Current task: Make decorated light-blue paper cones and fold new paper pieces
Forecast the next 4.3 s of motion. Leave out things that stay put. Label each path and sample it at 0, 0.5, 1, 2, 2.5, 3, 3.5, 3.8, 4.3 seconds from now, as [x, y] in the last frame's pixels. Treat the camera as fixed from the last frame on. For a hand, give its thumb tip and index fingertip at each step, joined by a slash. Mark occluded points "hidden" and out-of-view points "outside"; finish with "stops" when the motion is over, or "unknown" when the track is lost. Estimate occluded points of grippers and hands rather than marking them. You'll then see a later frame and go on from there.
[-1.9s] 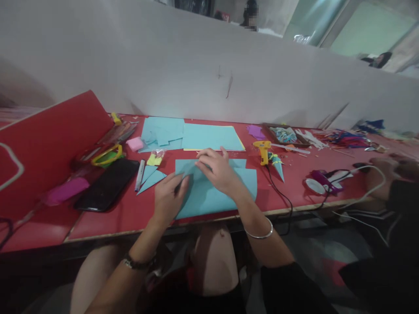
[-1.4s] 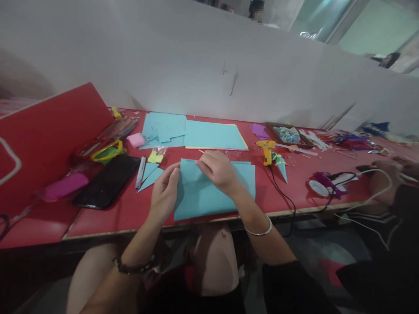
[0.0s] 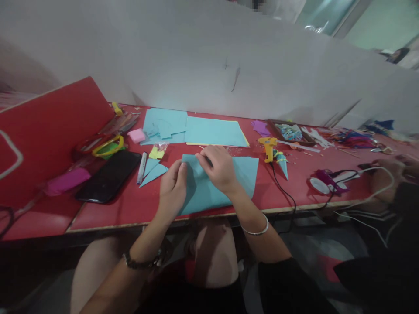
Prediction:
light-blue paper sheet: [215, 184] [216, 184] [215, 186] [214, 188] [209, 188] [208, 190] [207, 181] stops
left hand: [187, 162]/[188, 176] [187, 163]/[189, 175] [188, 163]/[188, 175] [183, 163]/[181, 178] [176, 162]/[172, 179] [183, 171]/[179, 159] [213, 195]/[214, 181] [199, 198]/[203, 182] [177, 196]/[183, 180]
right hand: [197, 154]/[201, 164] [198, 153]/[201, 163] [195, 157]/[199, 166] [197, 158]/[196, 157] [207, 161]/[205, 160] [202, 164]/[202, 167] [201, 161]/[201, 163] stops

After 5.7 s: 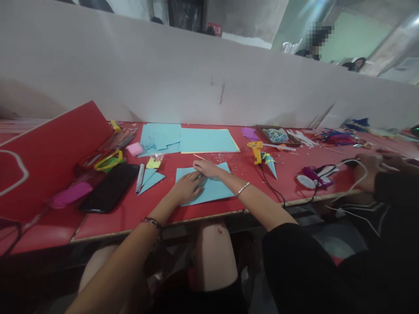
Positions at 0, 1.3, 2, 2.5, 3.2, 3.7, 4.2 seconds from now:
left hand: [204, 187]/[207, 179] [189, 204]/[190, 185] [197, 163]/[193, 168] [197, 169]/[195, 170] [195, 171]/[196, 170] [196, 187]/[203, 184] [179, 214]/[191, 209]
right hand: [196, 167]/[196, 171] [215, 165]/[216, 168] [208, 159]/[210, 164] [203, 174]/[198, 162] [205, 215]/[196, 199] [206, 227]/[197, 205] [206, 227]/[196, 206]

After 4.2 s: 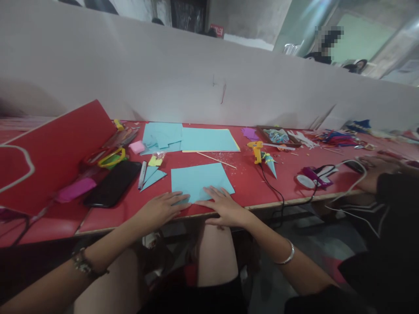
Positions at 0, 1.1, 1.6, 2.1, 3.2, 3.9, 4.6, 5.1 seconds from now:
light-blue paper sheet: [202, 182] [202, 183] [199, 183] [201, 178] [198, 172] [207, 177] [213, 184] [206, 193]
left hand: [180, 211]/[191, 206] [165, 219]/[177, 208] [182, 209]/[187, 191] unknown
right hand: [205, 224]/[196, 203] [236, 202]/[231, 194] [221, 200]/[217, 188] [208, 190]/[209, 190] [239, 158]/[237, 161] [209, 162]/[215, 165] [227, 165]/[239, 174] [223, 168]/[234, 177]

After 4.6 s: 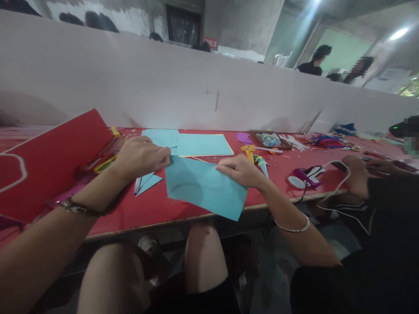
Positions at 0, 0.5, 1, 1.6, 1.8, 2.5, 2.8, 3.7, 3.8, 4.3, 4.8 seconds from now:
light-blue paper sheet: [206, 186] [199, 195] [197, 185] [190, 181] [183, 176] [192, 174] [199, 174] [188, 179] [186, 182] stops
left hand: [163, 152]/[159, 159] [182, 164]/[179, 167] [190, 161]/[182, 170] [176, 159]/[174, 165] [172, 156]/[169, 163] [184, 156]/[182, 163] [153, 155]/[150, 161] [188, 174]/[185, 173] [189, 177]/[186, 177] stops
right hand: [218, 167]/[230, 176] [214, 171]/[225, 179] [197, 158]/[195, 162] [221, 158]/[220, 162] [215, 150]/[213, 151] [198, 157]/[200, 163] [219, 156]/[219, 162] [175, 194]/[182, 178] [176, 195]/[185, 179] [182, 191]/[185, 180] [182, 189]/[186, 179]

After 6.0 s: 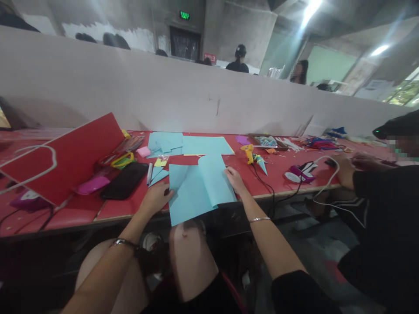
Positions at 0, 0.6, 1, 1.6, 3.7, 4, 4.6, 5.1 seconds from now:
light-blue paper sheet: [203, 188] [203, 187] [198, 182] [198, 182] [197, 178] [195, 182] stops
left hand: [173, 190]/[168, 196] [173, 189]/[168, 196] [162, 181]/[160, 188] [166, 182]/[164, 174] [161, 190]/[167, 183] unknown
right hand: [225, 169]/[226, 174] [228, 168]/[228, 173] [228, 168]/[229, 173] [226, 168]/[225, 170] [216, 154]/[215, 157] [212, 153]/[212, 154] [216, 149]/[216, 151] [213, 153]/[215, 159]

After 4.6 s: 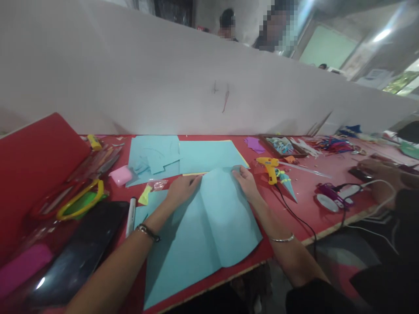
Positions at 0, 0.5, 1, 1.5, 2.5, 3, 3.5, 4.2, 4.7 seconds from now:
light-blue paper sheet: [208, 224] [203, 223] [203, 223] [201, 222] [203, 222] [203, 217] [205, 210] [202, 204] [199, 206]
right hand: [233, 171]/[233, 173] [231, 178]/[232, 185] [229, 183]/[237, 188] [230, 183]/[235, 189] unknown

